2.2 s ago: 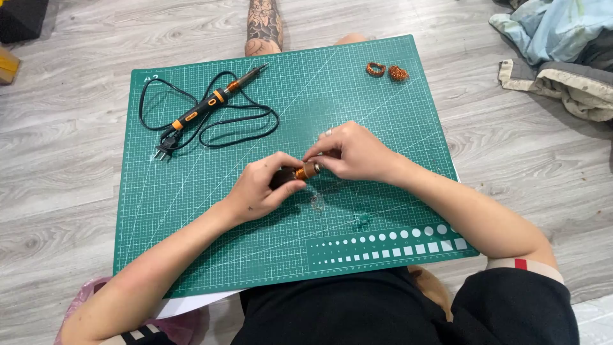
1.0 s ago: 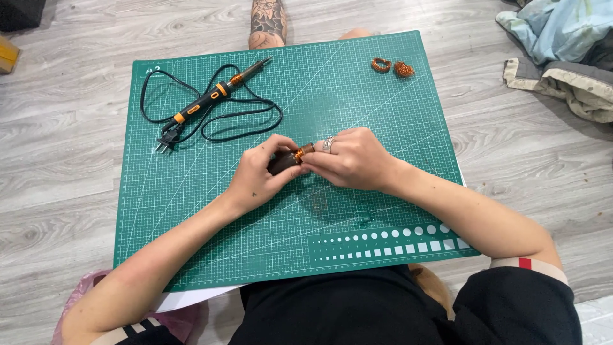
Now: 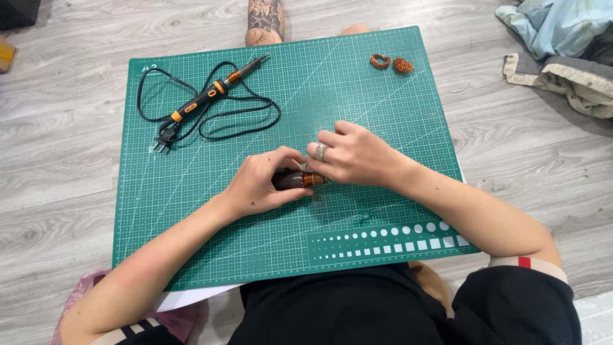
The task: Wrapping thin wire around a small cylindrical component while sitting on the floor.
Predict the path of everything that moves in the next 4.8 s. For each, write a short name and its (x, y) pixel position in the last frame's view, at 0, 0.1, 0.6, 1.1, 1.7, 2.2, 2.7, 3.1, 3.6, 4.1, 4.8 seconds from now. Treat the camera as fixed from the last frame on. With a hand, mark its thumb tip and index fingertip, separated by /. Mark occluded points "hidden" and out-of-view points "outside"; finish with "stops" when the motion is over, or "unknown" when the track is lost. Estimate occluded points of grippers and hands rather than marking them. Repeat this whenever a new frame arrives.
dark cylindrical tool with copper winding: (298, 179) (297, 178) (289, 164) (282, 145) (294, 175) (297, 176) (286, 164) (284, 151) (272, 138) (273, 143) (300, 177)
thin loose copper wire: (319, 196) (319, 196) (319, 195) (324, 195) (327, 191) (328, 190) (329, 194) (333, 197) (340, 200) (342, 198) (342, 191)
left hand: (307, 191)/(302, 161) (307, 189)/(301, 159) (305, 173)/(299, 156) (292, 151)/(283, 138) (303, 183)/(300, 167) (307, 189)/(306, 172) (303, 171)/(297, 156) (293, 155)/(284, 144) (269, 134)/(269, 127) (266, 133)/(271, 124) (300, 189)/(300, 159)
right hand: (306, 159)/(319, 157) (305, 161)/(316, 161) (301, 159)/(308, 159) (312, 151)/(308, 154) (310, 150)/(316, 152) (305, 155)/(316, 154) (303, 154)/(310, 156) (303, 161)/(305, 161) (310, 151)/(291, 142) (321, 143)/(297, 152) (310, 144)/(304, 143)

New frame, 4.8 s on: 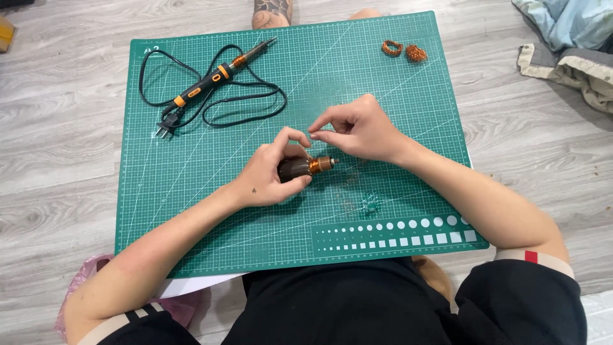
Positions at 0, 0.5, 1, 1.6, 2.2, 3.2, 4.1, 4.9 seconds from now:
dark cylindrical tool with copper winding: (306, 167) (271, 173) (174, 215) (193, 187) (302, 182) (274, 135) (293, 171) (279, 146)
thin loose copper wire: (350, 182) (328, 191) (244, 214) (265, 203) (334, 194) (334, 195) (328, 198) (326, 195)
left hand: (306, 179)/(307, 148) (280, 182)/(284, 160) (188, 224)/(177, 194) (208, 184)/(201, 167) (309, 190)/(301, 165) (282, 143)/(271, 127) (300, 180)/(303, 152) (288, 153)/(284, 133)
right hand: (318, 133)/(311, 131) (279, 153)/(279, 151) (170, 186)/(184, 185) (204, 162)/(197, 161) (311, 135)/(311, 138) (313, 140)/(301, 148) (301, 149)/(306, 155) (307, 145)/(309, 150)

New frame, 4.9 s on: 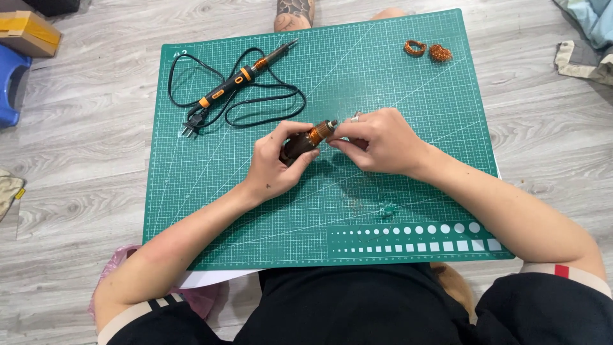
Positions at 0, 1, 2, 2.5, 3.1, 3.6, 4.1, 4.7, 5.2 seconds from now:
dark cylindrical tool with copper winding: (307, 140) (319, 157) (311, 143) (322, 162) (311, 144) (304, 137) (319, 156) (313, 154) (307, 138)
thin loose copper wire: (353, 190) (356, 194) (335, 180) (335, 183) (330, 188) (326, 175) (350, 166) (332, 148) (322, 117)
left hand: (316, 147)/(313, 127) (322, 159)/(329, 143) (317, 152)/(317, 129) (322, 172)/(323, 145) (318, 152)/(318, 130) (315, 144)/(308, 123) (325, 163)/(329, 144) (320, 157)/(322, 140) (317, 143)/(315, 123)
right hand: (335, 139)/(337, 144) (326, 143)/(340, 143) (334, 139)/(344, 141) (331, 137)/(341, 138) (327, 148)/(336, 148) (331, 139)/(329, 145) (333, 131)/(336, 133) (328, 142)/(334, 141) (336, 138)/(336, 141)

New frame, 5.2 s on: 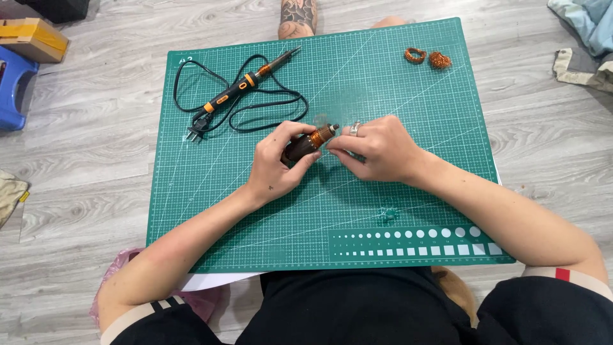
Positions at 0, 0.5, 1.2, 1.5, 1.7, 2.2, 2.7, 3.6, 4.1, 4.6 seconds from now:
dark cylindrical tool with copper winding: (308, 143) (324, 156) (315, 154) (315, 142) (315, 144) (329, 161) (321, 159) (331, 169) (314, 150) (313, 147)
thin loose copper wire: (323, 123) (344, 105) (333, 143) (325, 152) (332, 151) (339, 144) (332, 149) (336, 141) (327, 148) (334, 148)
left hand: (318, 147)/(316, 128) (327, 163)/(331, 143) (325, 158)/(323, 136) (321, 152)/(315, 133) (322, 153)/(317, 136) (330, 172)/(328, 150) (325, 166)/(323, 146) (329, 177)/(332, 154) (322, 158)/(318, 138) (319, 157)/(317, 137)
right hand: (337, 143)/(337, 146) (339, 137)/(339, 141) (330, 147)/(339, 149) (332, 150)/(340, 157) (339, 150)/(342, 153) (340, 137)/(351, 141) (332, 144)/(342, 145) (340, 139)/(339, 142) (330, 146)/(335, 149) (338, 143)/(338, 143)

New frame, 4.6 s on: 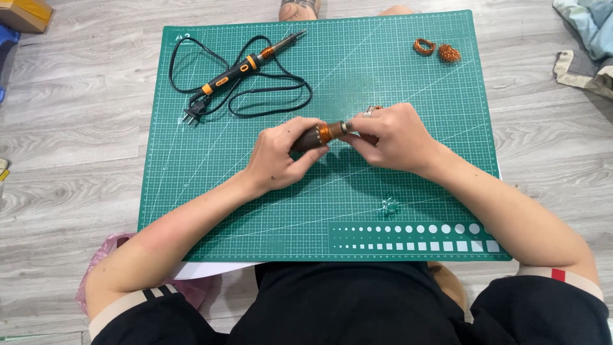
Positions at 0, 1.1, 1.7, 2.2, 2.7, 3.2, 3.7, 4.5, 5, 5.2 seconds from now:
dark cylindrical tool with copper winding: (319, 135) (317, 128) (307, 124) (295, 110) (322, 152) (325, 148) (323, 136) (324, 148) (318, 126) (326, 146)
thin loose copper wire: (340, 137) (332, 136) (328, 138) (326, 142) (343, 119) (339, 138) (348, 135) (339, 142) (338, 130) (341, 131)
left hand: (325, 145)/(323, 124) (323, 138)/(322, 116) (318, 125)/(314, 135) (301, 108)/(306, 126) (334, 156)/(329, 153) (335, 157)/(340, 135) (327, 142)/(334, 122) (334, 157)/(337, 137) (318, 132)/(321, 115) (328, 154)/(333, 136)
right hand: (345, 132)/(345, 132) (342, 135)/(338, 140) (342, 136)/(332, 140) (352, 134)/(332, 142) (353, 116)/(340, 119) (345, 136)/(352, 140) (354, 134)/(357, 139) (334, 143)/(349, 151) (346, 126)/(346, 129) (347, 129)/(348, 128)

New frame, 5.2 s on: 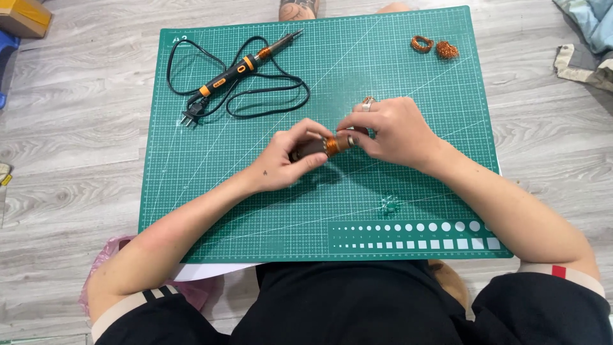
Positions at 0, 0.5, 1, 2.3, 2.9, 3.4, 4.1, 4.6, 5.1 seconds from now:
dark cylindrical tool with copper winding: (323, 147) (319, 142) (319, 139) (333, 161) (321, 138) (325, 151) (317, 133) (330, 157) (318, 136)
thin loose copper wire: (337, 131) (332, 145) (344, 136) (340, 140) (334, 143) (341, 137) (332, 143) (343, 132) (336, 142)
left hand: (325, 155)/(330, 137) (327, 150)/(329, 126) (322, 146)/(325, 125) (334, 170)/(335, 150) (328, 147)/(320, 128) (329, 160)/(328, 140) (321, 142)/(314, 125) (332, 167)/(332, 147) (325, 144)/(320, 127)
right hand: (344, 130)/(344, 128) (332, 142)/(343, 140) (347, 132)/(352, 137) (343, 132)/(346, 138) (342, 137)/(345, 141) (349, 137)/(346, 139) (339, 136)/(342, 141) (348, 125)/(348, 129) (341, 138)/(346, 144)

